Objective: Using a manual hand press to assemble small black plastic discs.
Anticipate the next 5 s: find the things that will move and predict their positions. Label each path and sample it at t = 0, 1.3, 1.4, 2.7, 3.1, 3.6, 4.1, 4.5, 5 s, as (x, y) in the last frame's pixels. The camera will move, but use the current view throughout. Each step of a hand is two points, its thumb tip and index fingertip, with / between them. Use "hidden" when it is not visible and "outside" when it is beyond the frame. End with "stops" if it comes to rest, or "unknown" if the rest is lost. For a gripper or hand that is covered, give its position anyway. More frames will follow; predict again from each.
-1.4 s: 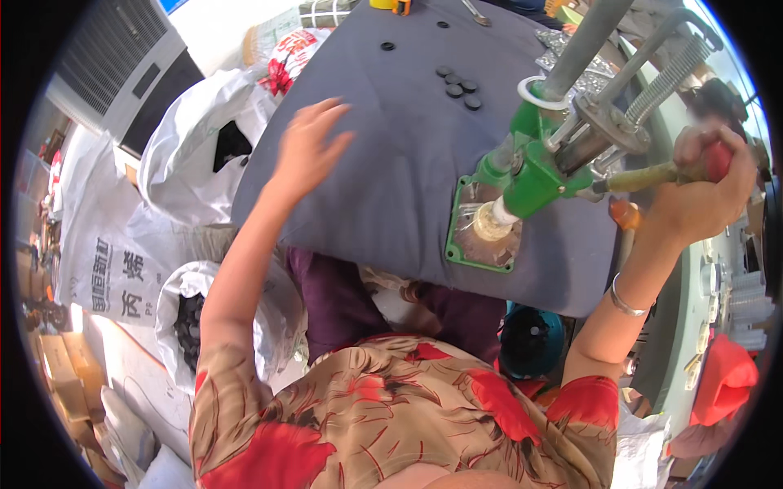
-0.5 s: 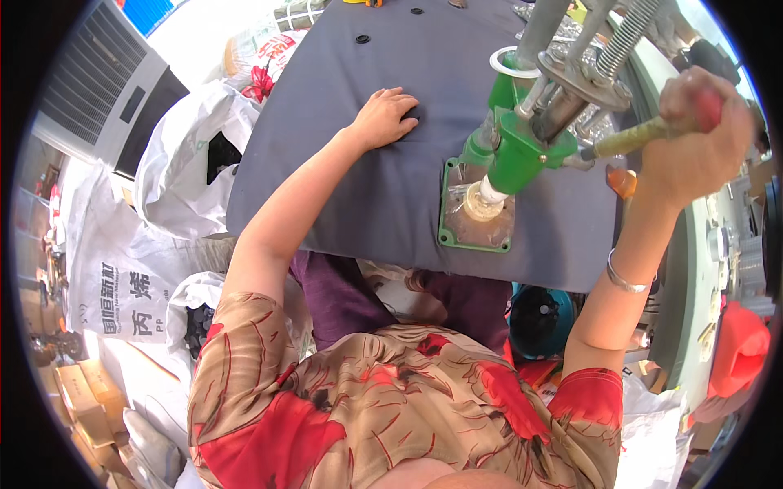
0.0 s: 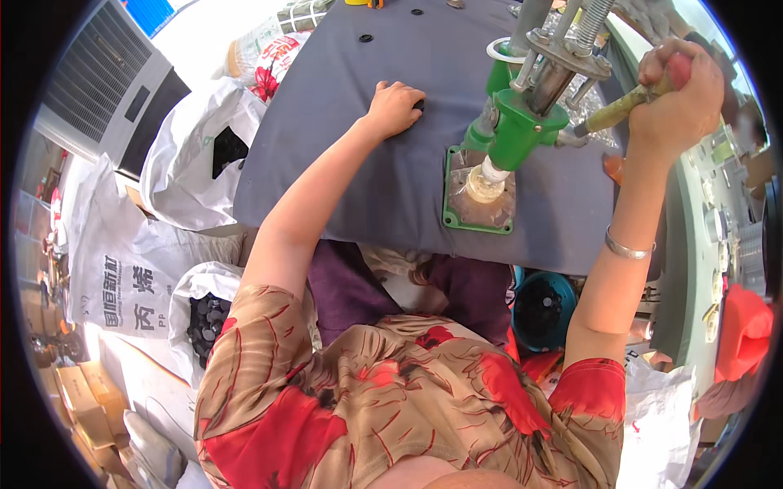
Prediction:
press lever with red knob: (624, 108) (593, 206) (585, 208) (627, 134) (625, 108) (621, 109) (622, 110) (620, 110) (584, 205)
small black plastic disc: (420, 105) (476, 177) (475, 178) (334, 192) hidden hidden hidden hidden hidden
small black plastic disc: (396, 122) (396, 122) (396, 122) (396, 122) (396, 122) (400, 122) (425, 140) (478, 175) (474, 175)
left hand: (417, 113)/(421, 96) (485, 189)/(483, 129) (485, 188)/(484, 129) (341, 202)/(341, 183) (227, 261)/(219, 248) (399, 130)/(399, 118) (426, 151)/(430, 127) (484, 188)/(491, 149) (487, 191)/(489, 141)
right hand: (690, 61)/(663, 42) (618, 299)/(609, 278) (601, 299)/(594, 282) (708, 107)/(687, 95) (694, 58)/(667, 40) (705, 65)/(672, 44) (675, 71)/(676, 43) (675, 64)/(666, 41) (601, 307)/(591, 283)

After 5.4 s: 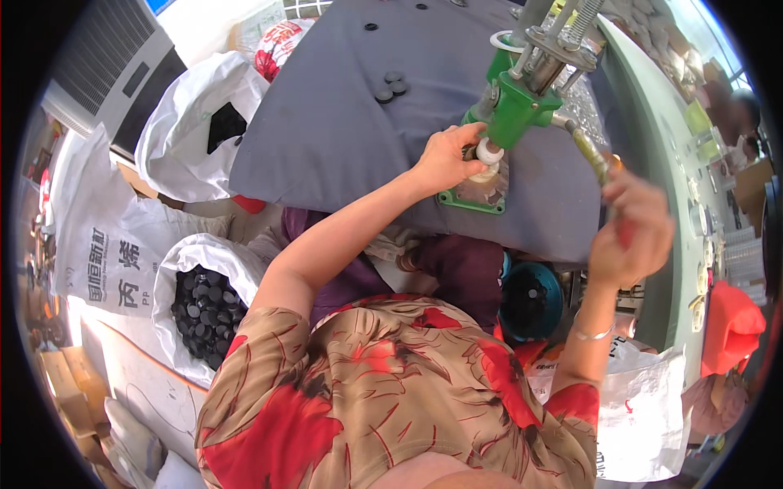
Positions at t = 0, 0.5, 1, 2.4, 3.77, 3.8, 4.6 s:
press lever with red knob: (596, 161) (611, 95) (610, 96) (571, 182) (612, 100) stops
small black plastic disc: (384, 95) (384, 95) (384, 95) (473, 157) hidden hidden hidden
small black plastic disc: (398, 87) (398, 87) (398, 87) (398, 87) hidden hidden (434, 121)
left hand: (484, 166)/(486, 128) (214, 250)/(212, 241) (379, 100)/(373, 78) (487, 176)/(485, 124) (400, 96)/(399, 84) (400, 98)/(400, 86) (430, 133)/(438, 97)
right hand: (643, 225)/(624, 207) (667, 46)/(651, 37) (666, 52)/(653, 41) (573, 263)/(566, 255) (650, 65)/(659, 42) (649, 66)/(659, 41) (655, 52)/(655, 38)

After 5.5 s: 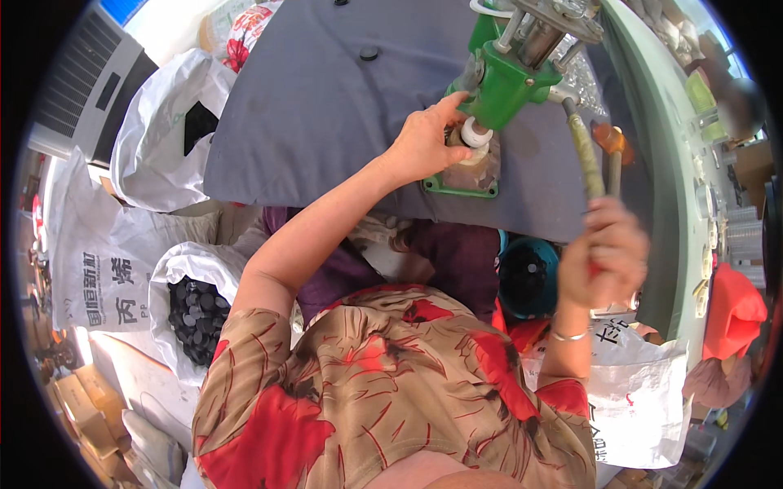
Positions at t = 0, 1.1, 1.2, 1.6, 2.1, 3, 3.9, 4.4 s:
press lever with red knob: (589, 165) (623, 72) (625, 73) (624, 78) (624, 77) (588, 165) (631, 68) (631, 66)
small black plastic disc: (455, 136) (184, 278) hidden hidden hidden hidden hidden hidden
small black plastic disc: (368, 54) (368, 54) (368, 54) (368, 54) (422, 108) (453, 137) (226, 198) hidden
left hand: (466, 153)/(465, 97) (193, 273)/(189, 265) (196, 234)/(191, 223) (363, 60)/(357, 37) (421, 117)/(421, 74) (470, 157)/(467, 99) (218, 207)/(220, 195) (218, 197)/(218, 186)
right hand: (602, 273)/(596, 249) (680, 24)/(676, 12) (675, 27)/(678, 15) (689, 29)/(671, 15) (693, 38)/(669, 14) (603, 271)/(597, 246) unknown

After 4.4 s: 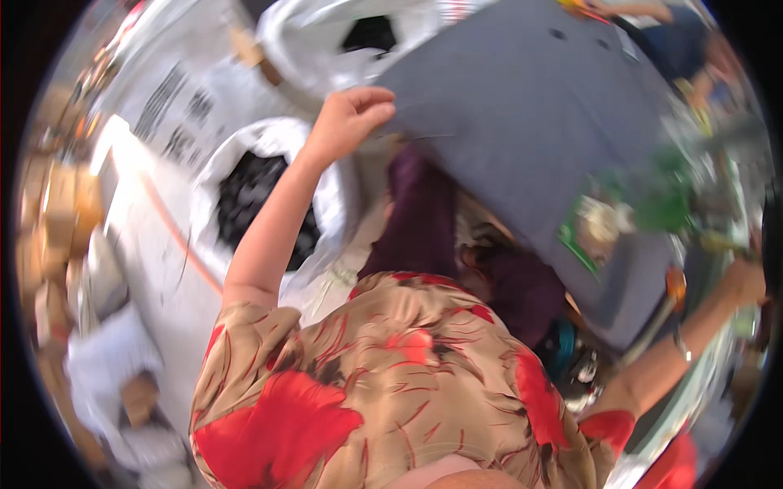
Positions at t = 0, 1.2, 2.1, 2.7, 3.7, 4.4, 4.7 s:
green manual hand press: (661, 196) (650, 202) (684, 299) (689, 299) (700, 285) stops
press lever with red knob: (728, 244) (728, 350) (728, 350) (728, 350) hidden hidden hidden
left hand: (388, 110)/(389, 101) (554, 248)/(574, 190) (599, 284)/(628, 247) (472, 125)/(468, 90) (451, 127)/(458, 101) (464, 122)/(464, 103) (463, 118)/(466, 102)

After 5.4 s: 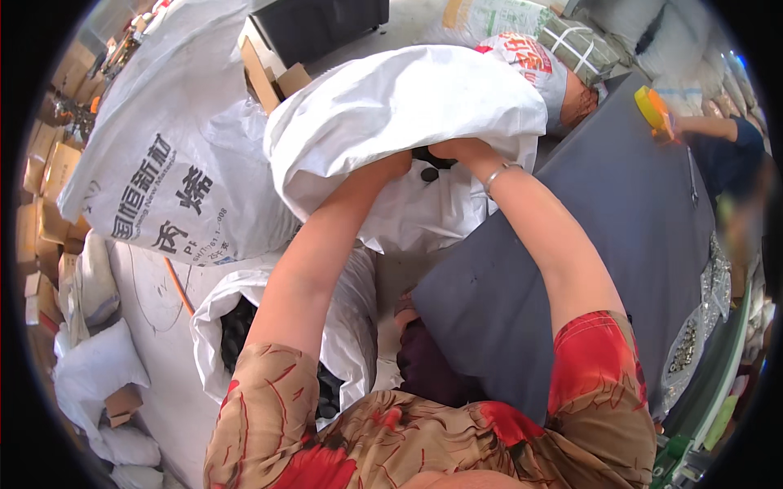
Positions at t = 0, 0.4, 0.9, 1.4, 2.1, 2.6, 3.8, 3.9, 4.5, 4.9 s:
handful of black plastic discs: hidden hidden hidden hidden (427, 175) (604, 230) (645, 314) stops
large white woven sack of black discs: (404, 134) (404, 134) (404, 134) (404, 134) (404, 134) (404, 134) (404, 134) (404, 134) (423, 165) (422, 147)
left hand: (403, 143)/(407, 133) (401, 137)/(393, 121) (407, 135)/(394, 120) (410, 135)/(395, 122) (416, 117)/(404, 113) (619, 204)/(606, 206) (346, 276)/(340, 270) (321, 252)/(313, 249) (382, 210)/(386, 213) (364, 111)/(385, 116)
right hand: (426, 127)/(422, 117) (428, 118)/(429, 112) (444, 114)/(445, 110) (438, 123)/(442, 118) (433, 128)/(429, 125) (622, 221)/(609, 208) (566, 290)/(571, 269) (488, 275)/(480, 254) (483, 182)/(493, 160) (444, 206)/(452, 133)

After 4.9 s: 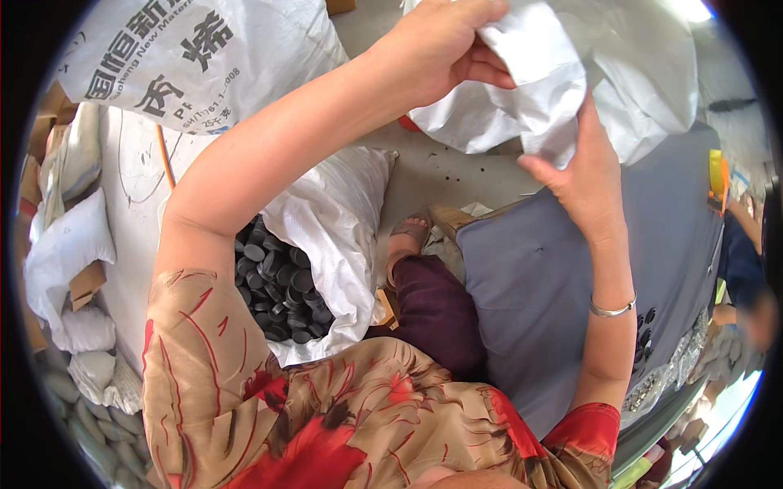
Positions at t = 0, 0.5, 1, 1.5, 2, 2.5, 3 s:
large white woven sack of black discs: (551, 79) (539, 82) (516, 67) (547, 48) (555, 28) (496, 40) (496, 40)
left hand: (495, 3)/(511, 22) (338, 150)/(336, 143) (308, 248)/(305, 243) (367, 169)/(366, 162) (566, 133)/(541, 126) (496, 67)/(488, 57) (512, 39)/(493, 17)
right hand: (531, 154)/(579, 83) (558, 141)/(567, 102) (537, 162)/(543, 122) (536, 146)/(544, 132) (508, 188)/(498, 157) (524, 88)/(517, 85) (520, 55)/(526, 56)

